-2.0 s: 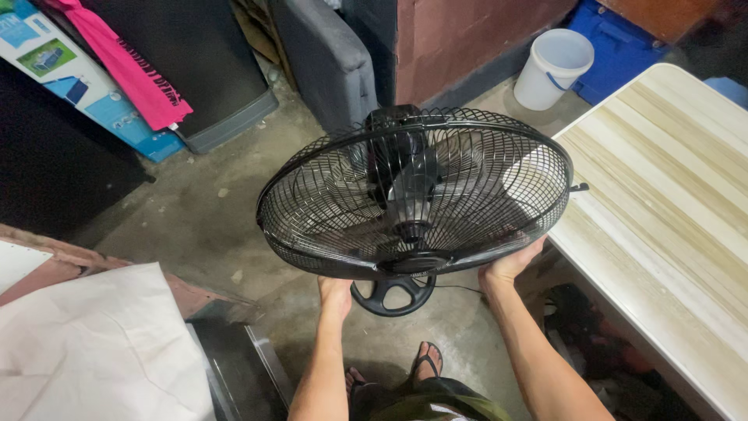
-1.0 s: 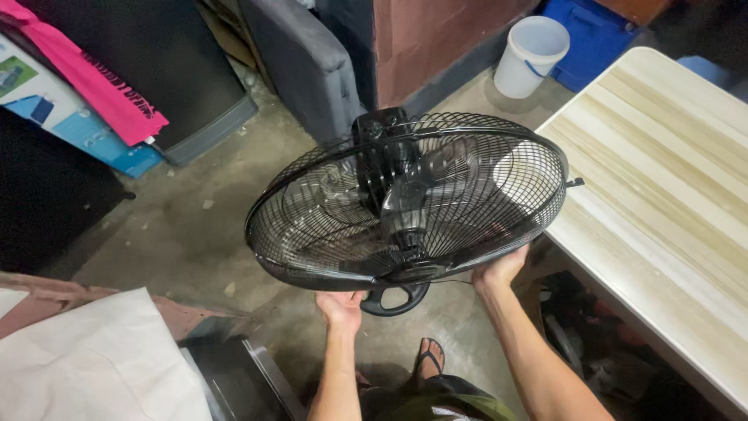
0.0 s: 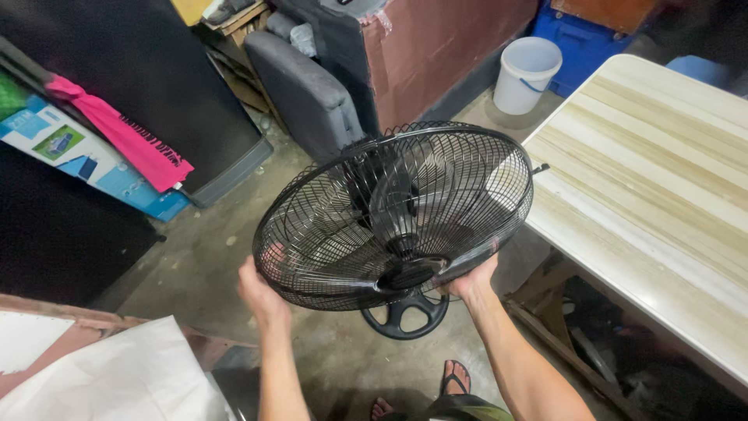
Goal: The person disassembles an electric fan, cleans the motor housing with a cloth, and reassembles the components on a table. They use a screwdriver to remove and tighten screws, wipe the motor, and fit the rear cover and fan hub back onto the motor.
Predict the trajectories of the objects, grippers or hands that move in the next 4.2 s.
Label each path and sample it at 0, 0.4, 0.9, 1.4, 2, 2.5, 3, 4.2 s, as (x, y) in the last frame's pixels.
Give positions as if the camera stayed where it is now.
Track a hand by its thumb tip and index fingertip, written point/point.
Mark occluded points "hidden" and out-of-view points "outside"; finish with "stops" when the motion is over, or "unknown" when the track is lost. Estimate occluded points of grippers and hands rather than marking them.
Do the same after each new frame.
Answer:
black pedestal fan: (393, 218) (391, 224) (393, 227) (393, 227) (396, 227) (388, 226) (385, 231) (378, 230)
left hand: (240, 254)/(266, 239) (344, 171)/(330, 154) (344, 172)/(335, 160) (343, 171)/(331, 159) (270, 210)/(267, 199) (243, 229)/(260, 234) (236, 238)/(254, 240) (248, 286)/(271, 263)
right hand: (495, 242)/(450, 242) (486, 238)/(444, 229) (485, 250)/(456, 246) (498, 252)/(468, 255) (545, 164)/(510, 172) (524, 155)/(493, 170) (548, 171)/(512, 176) (485, 204)/(514, 165)

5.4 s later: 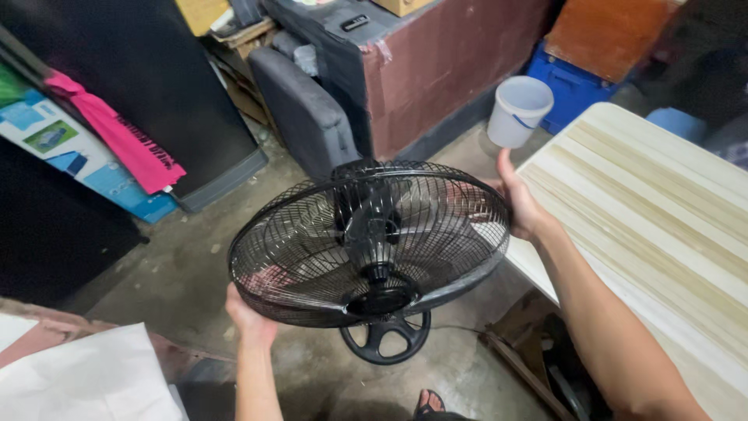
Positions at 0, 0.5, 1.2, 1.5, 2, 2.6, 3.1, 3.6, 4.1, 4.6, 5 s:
black pedestal fan: (370, 243) (375, 243) (376, 244) (386, 243) (402, 262) (419, 280) (413, 272) (377, 225) (372, 181) (385, 170) (372, 156)
left hand: (235, 279)/(259, 262) (236, 273)/(256, 261) (234, 246)/(265, 248) (267, 267)/(287, 261) (311, 254)/(327, 254) (362, 246)/(380, 247) (356, 239)/(373, 238) (331, 216)/(346, 213) (327, 167)/(341, 167) (338, 151)/(351, 153) (329, 165)/(342, 166)
right hand: (508, 153)/(459, 188) (514, 152)/(468, 180) (492, 275)/(450, 273) (496, 286)/(447, 281) (480, 297)/(442, 282) (470, 311)/(450, 301) (432, 313)/(393, 307) (405, 265)/(415, 248) (391, 205)/(404, 198) (397, 191)/(408, 190) (395, 182)/(412, 187)

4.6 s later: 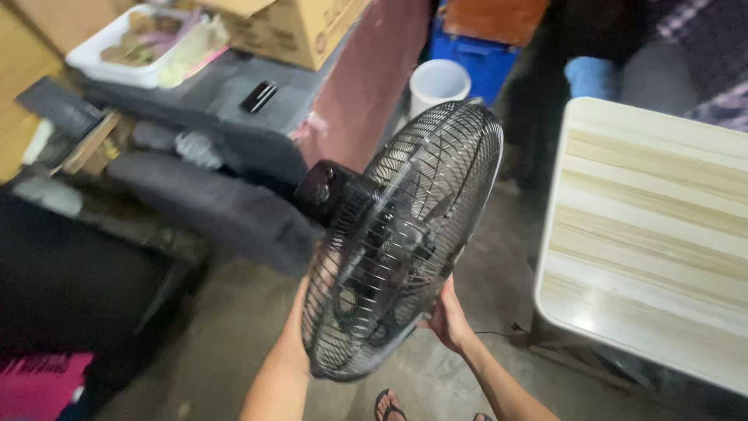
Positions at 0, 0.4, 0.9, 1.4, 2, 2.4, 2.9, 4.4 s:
black pedestal fan: (393, 240) (370, 230) (403, 162) hidden hidden hidden hidden hidden
left hand: (328, 243)/(343, 236) (325, 263)/(338, 255) (440, 300)/(446, 300) outside outside outside outside outside
right hand: (448, 285)/(443, 264) (442, 275)/(448, 260) (715, 373)/(694, 361) outside outside outside outside outside

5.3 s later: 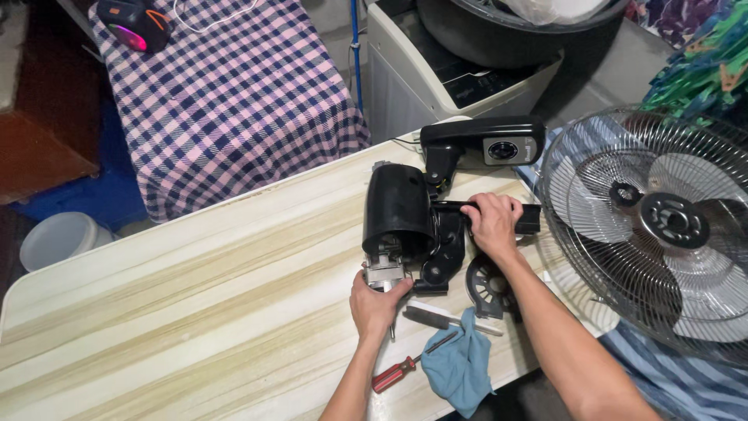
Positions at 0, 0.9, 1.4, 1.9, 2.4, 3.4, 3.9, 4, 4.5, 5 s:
fan motor assembly with black housing and bracket: (403, 228) (298, 274) (219, 333) (190, 358) (200, 367) (217, 367) (216, 357) (218, 349) (233, 344) (252, 352)
blue cloth: (458, 366) (458, 366) (458, 366) (458, 366) (458, 366) (381, 347) outside outside (248, 334) (201, 328)
left hand: (409, 279)/(366, 271) (318, 320)/(309, 312) (227, 367)/(230, 346) (177, 351)/(166, 331) (182, 376)/(172, 359) outside/(212, 410) outside/(136, 419) outside/(96, 416) (290, 330)/(297, 329) (191, 345)/(197, 328)
right hand: (463, 207)/(468, 204) (368, 238)/(380, 238) (296, 336)/(311, 339) (268, 391)/(282, 393) (276, 405)/(291, 405) (388, 354)/(406, 344) (230, 361)/(260, 301) (228, 321)/(270, 270) (259, 300)/(275, 280) (274, 288)/(275, 282)

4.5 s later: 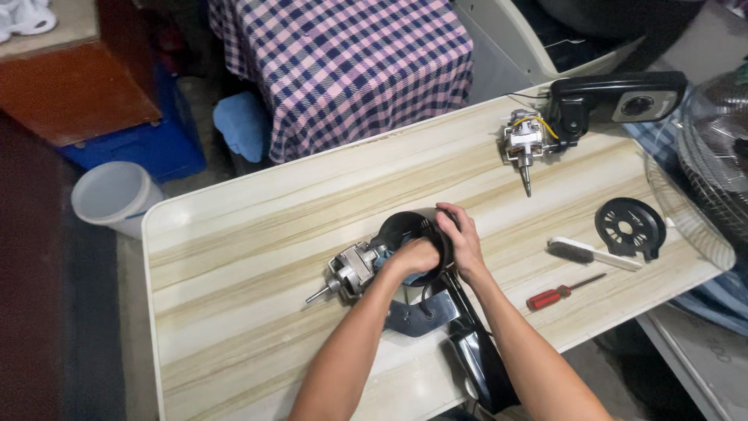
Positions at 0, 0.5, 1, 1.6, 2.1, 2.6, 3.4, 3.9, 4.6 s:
fan motor assembly with black housing and bracket: (403, 260) (418, 268) (406, 258) (403, 254) (409, 258) (404, 249) (410, 256) stops
blue cloth: (388, 260) (423, 227) (372, 264) (365, 255) (358, 248) (359, 264) (366, 201) (352, 259) (371, 264)
left hand: (437, 257)/(438, 258) (417, 242)/(425, 226) (423, 264)/(426, 259) (414, 213)/(418, 205) (412, 242)/(406, 245) (411, 257)/(419, 249) (363, 217)/(361, 198) (403, 259)/(401, 257) (418, 261)/(417, 259)

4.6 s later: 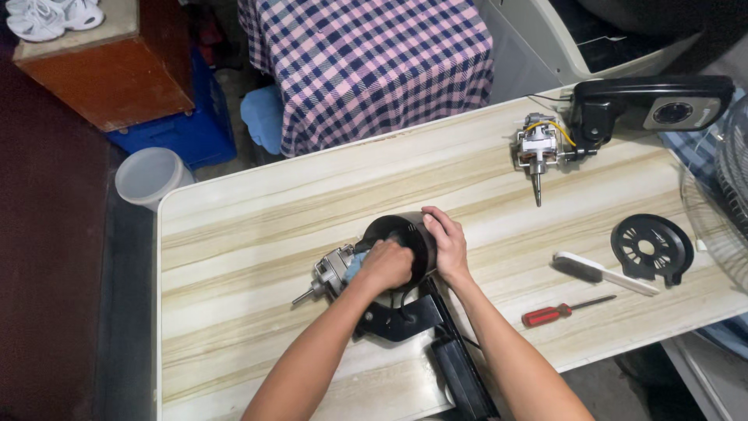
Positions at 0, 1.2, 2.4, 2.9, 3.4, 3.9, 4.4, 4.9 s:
blue cloth: (355, 267) (411, 276) (375, 251) (385, 277) (497, 269) (682, 326) (649, 314) (576, 221)
left hand: (403, 266)/(403, 264) (420, 233)/(428, 233) (410, 260)/(409, 260) (359, 249)/(373, 245) (490, 261)/(494, 249) (507, 288)/(504, 287) (540, 316)/(543, 306) (524, 312)/(519, 299)
right hand: (428, 217)/(424, 212) (426, 218)/(421, 211) (430, 216)/(423, 212) (427, 217)/(422, 207) (498, 257)/(494, 242) (711, 308)/(715, 299) (660, 299)/(676, 286) (551, 233)/(567, 210)

